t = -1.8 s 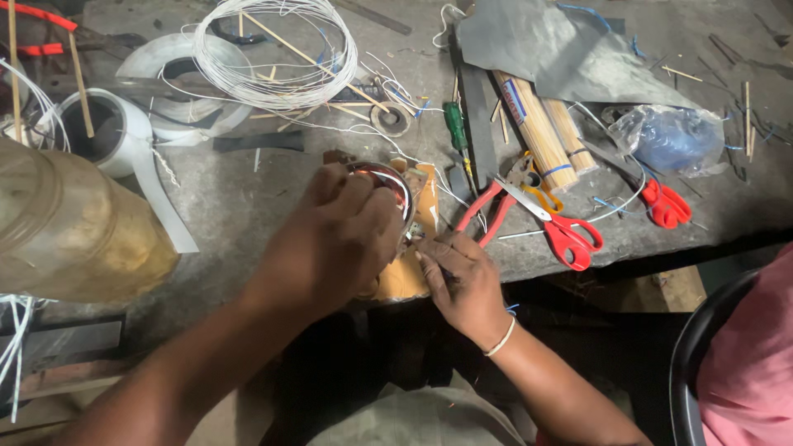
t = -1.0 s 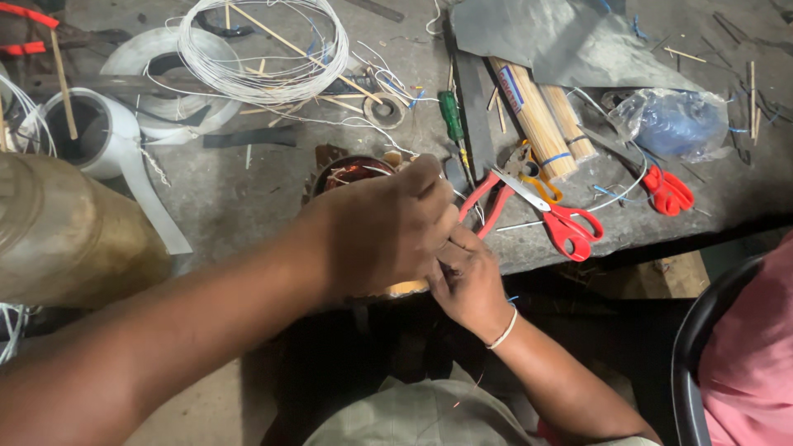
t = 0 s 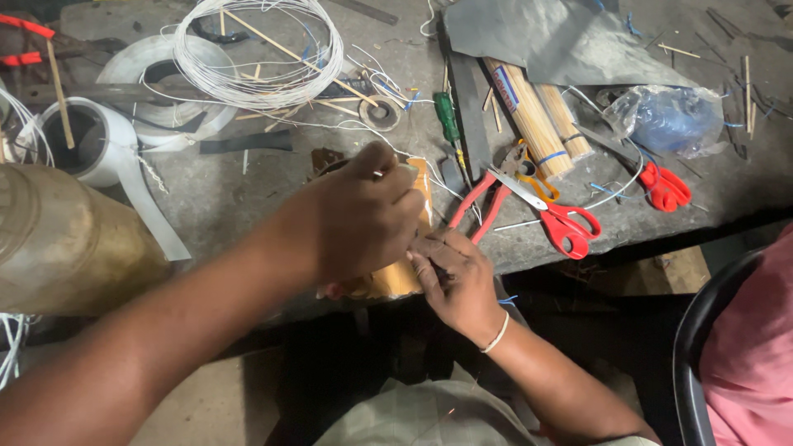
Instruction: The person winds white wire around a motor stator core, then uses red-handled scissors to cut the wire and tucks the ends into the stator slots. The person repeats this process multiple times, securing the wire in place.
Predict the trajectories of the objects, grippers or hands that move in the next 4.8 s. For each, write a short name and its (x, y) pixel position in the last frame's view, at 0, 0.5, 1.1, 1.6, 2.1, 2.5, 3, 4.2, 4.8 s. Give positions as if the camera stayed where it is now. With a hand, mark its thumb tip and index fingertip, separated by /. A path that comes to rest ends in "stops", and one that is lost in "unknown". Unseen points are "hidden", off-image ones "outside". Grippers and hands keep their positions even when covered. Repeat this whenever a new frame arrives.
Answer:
left hand: (389, 237)/(373, 225) (369, 232)/(374, 225) (372, 246)/(371, 238) (387, 244)/(379, 240) (359, 249)/(375, 226) (346, 268)/(357, 233) (371, 261)/(388, 229) (371, 239)/(379, 234) (384, 234)/(385, 227)
right hand: (416, 255)/(417, 246) (421, 249)/(424, 242) (408, 256)/(411, 253) (415, 242)/(416, 235) (462, 244)/(470, 243) (482, 246)/(492, 249) (491, 255)/(500, 254) (574, 219)/(577, 209) (418, 241)/(408, 240)

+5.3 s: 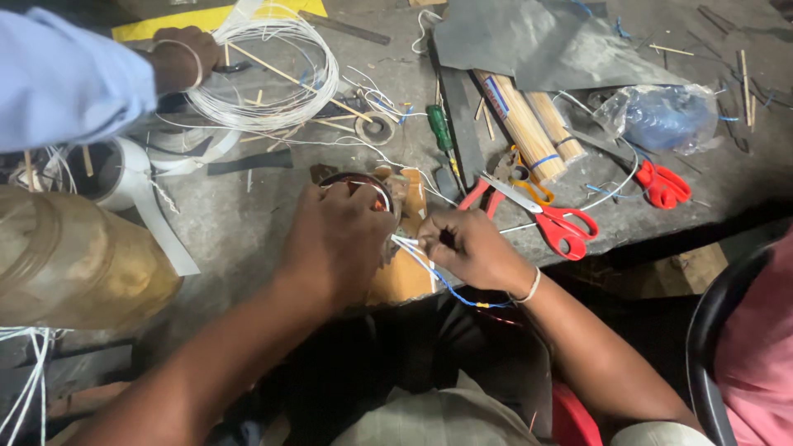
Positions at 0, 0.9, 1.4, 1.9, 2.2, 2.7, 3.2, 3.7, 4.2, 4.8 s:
long curved white wire sleeve: (636, 161) (636, 161) (636, 161) (636, 161) (636, 161) (611, 167) (635, 72) (596, 107) (504, 128) (373, 159)
left hand: (372, 241)/(378, 234) (380, 237)/(375, 229) (373, 225)/(371, 225) (366, 239)/(367, 225) (369, 238)/(368, 227) (243, 248)/(244, 235) (338, 181)/(339, 172) (325, 178)/(314, 149) (350, 205)/(340, 173) (353, 205)/(325, 173)
right hand: (428, 248)/(429, 243) (435, 246)/(424, 253) (470, 280)/(466, 277) (625, 296)/(619, 288) (623, 257)/(622, 249) (647, 159)/(640, 160) (689, 97)/(684, 96) (633, 121)/(634, 117) (491, 161)/(508, 141) (364, 200)/(369, 183)

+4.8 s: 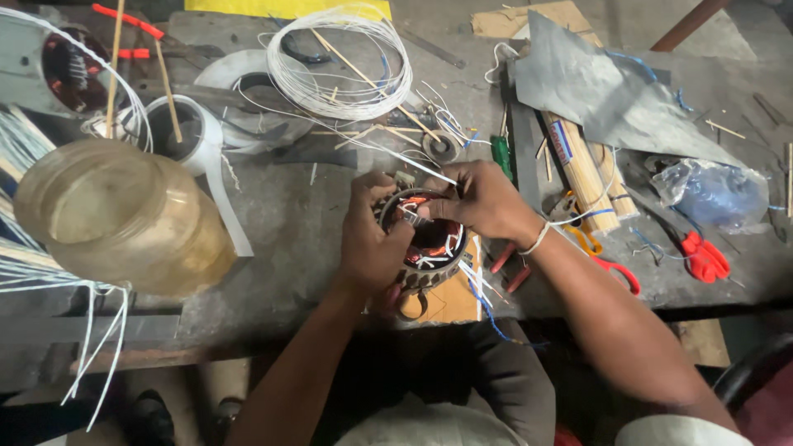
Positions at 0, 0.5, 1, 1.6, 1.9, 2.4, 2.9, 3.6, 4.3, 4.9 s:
long curved white wire sleeve: (452, 181) (494, 153) (435, 147) (552, 156) (473, 209) (456, 231) (458, 255) (482, 276) (519, 269) (609, 330)
left hand: (408, 218)/(388, 181) (383, 201)/(383, 183) (400, 200)/(401, 181) (409, 194)/(416, 185) (405, 209)/(408, 210) (412, 210)/(410, 208) (456, 246)/(412, 202) (454, 252)/(407, 218) (473, 246)/(448, 200) (565, 328)/(576, 307)
right hand: (422, 216)/(426, 199) (494, 157)/(484, 142) (435, 177)/(406, 167) (467, 195)/(469, 183) (493, 223)/(492, 211) (459, 255)/(462, 249) (457, 270)/(463, 260) (489, 288)/(484, 277) (528, 276)/(534, 265) (564, 324)/(571, 315)

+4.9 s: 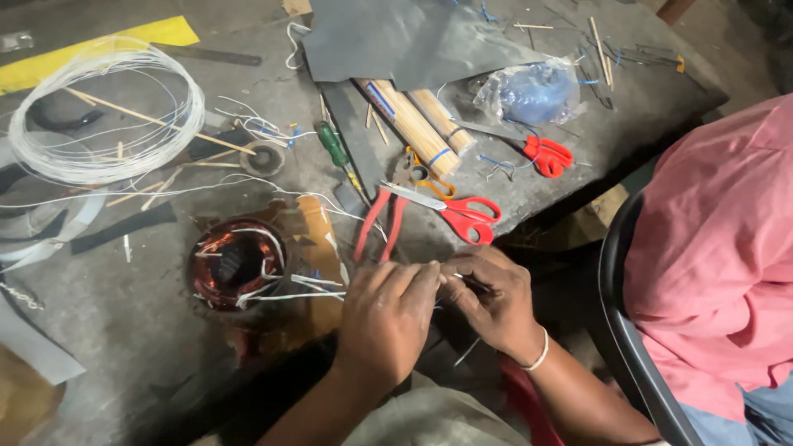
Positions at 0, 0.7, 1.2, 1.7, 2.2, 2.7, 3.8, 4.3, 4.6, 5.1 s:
red-handled scissors with silver blades: (455, 212) (455, 213) (481, 235) (454, 227) (410, 218) stops
long curved white wire sleeve: (456, 276) (411, 134) (416, 111) (435, 120) (471, 91) stops
shorter white wire sleeve: hidden hidden hidden hidden hidden hidden (600, 142) (473, 20) (454, 23) (442, 33)
left hand: (434, 286)/(435, 262) (383, 218)/(385, 214) (396, 200)/(396, 194) (415, 203)/(387, 189) (512, 251)/(523, 240) (482, 220)/(494, 199) (297, 73)/(283, 78) (358, 115)/(351, 101) (352, 109)/(349, 99) (352, 111)/(351, 107)
right hand: (442, 278)/(444, 267) (472, 226)/(468, 206) (509, 253)/(491, 245) (472, 252)/(467, 251) (503, 248)/(490, 221) (484, 241)/(472, 234) (516, 189)/(506, 179) (391, 67)/(382, 73) (388, 68)/(377, 85) (386, 77)/(380, 91)

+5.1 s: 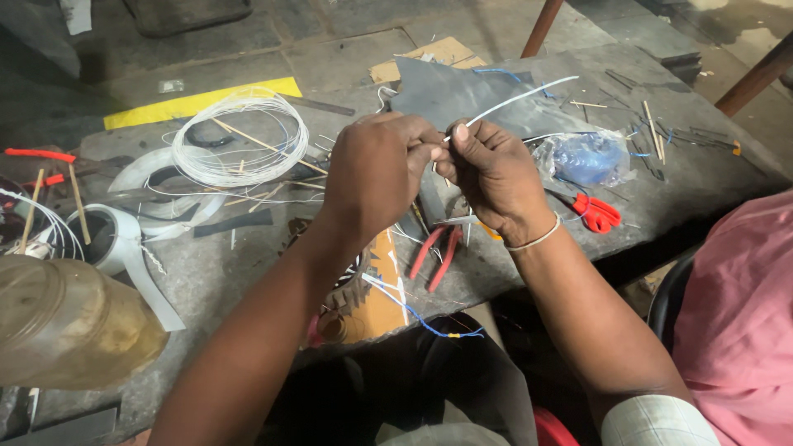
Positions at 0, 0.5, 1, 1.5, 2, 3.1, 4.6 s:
shorter white wire sleeve: (511, 99) (512, 107) (506, 106) (505, 122) (488, 120) (464, 125) (409, 152)
left hand: (434, 148)/(433, 145) (402, 175)/(394, 165) (395, 158)/(392, 145) (396, 153)/(392, 151) (379, 172)/(382, 159) (373, 190)/(371, 176) (332, 210)/(331, 196)
right hand: (461, 128)/(455, 138) (447, 136)/(445, 143) (436, 137)/(434, 143) (427, 145)/(421, 145) (413, 148)/(408, 150) (397, 167)/(395, 167) (346, 195)/(348, 196)

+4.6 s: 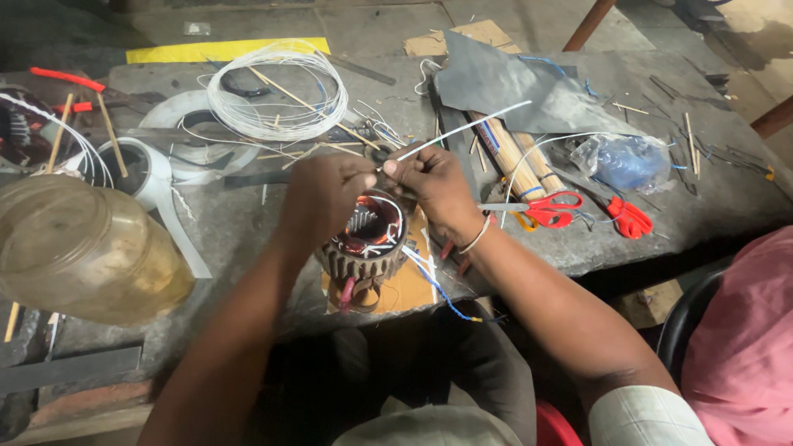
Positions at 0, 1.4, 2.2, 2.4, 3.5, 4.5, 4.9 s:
shorter white wire sleeve: (458, 129) (400, 160) (421, 151) (417, 157) (412, 190) (392, 224) (393, 229)
left hand: (372, 178)/(372, 164) (340, 199)/(350, 176) (403, 158)/(403, 149) (411, 157)/(412, 137) (384, 199)/(393, 195) (370, 229)/(386, 222) (374, 237)/(385, 227)
right hand: (386, 164)/(387, 166) (452, 123)/(440, 115) (487, 143)/(484, 145) (475, 169)/(470, 166) (454, 221)/(446, 228) (410, 273)/(404, 254) (415, 274)/(406, 256)

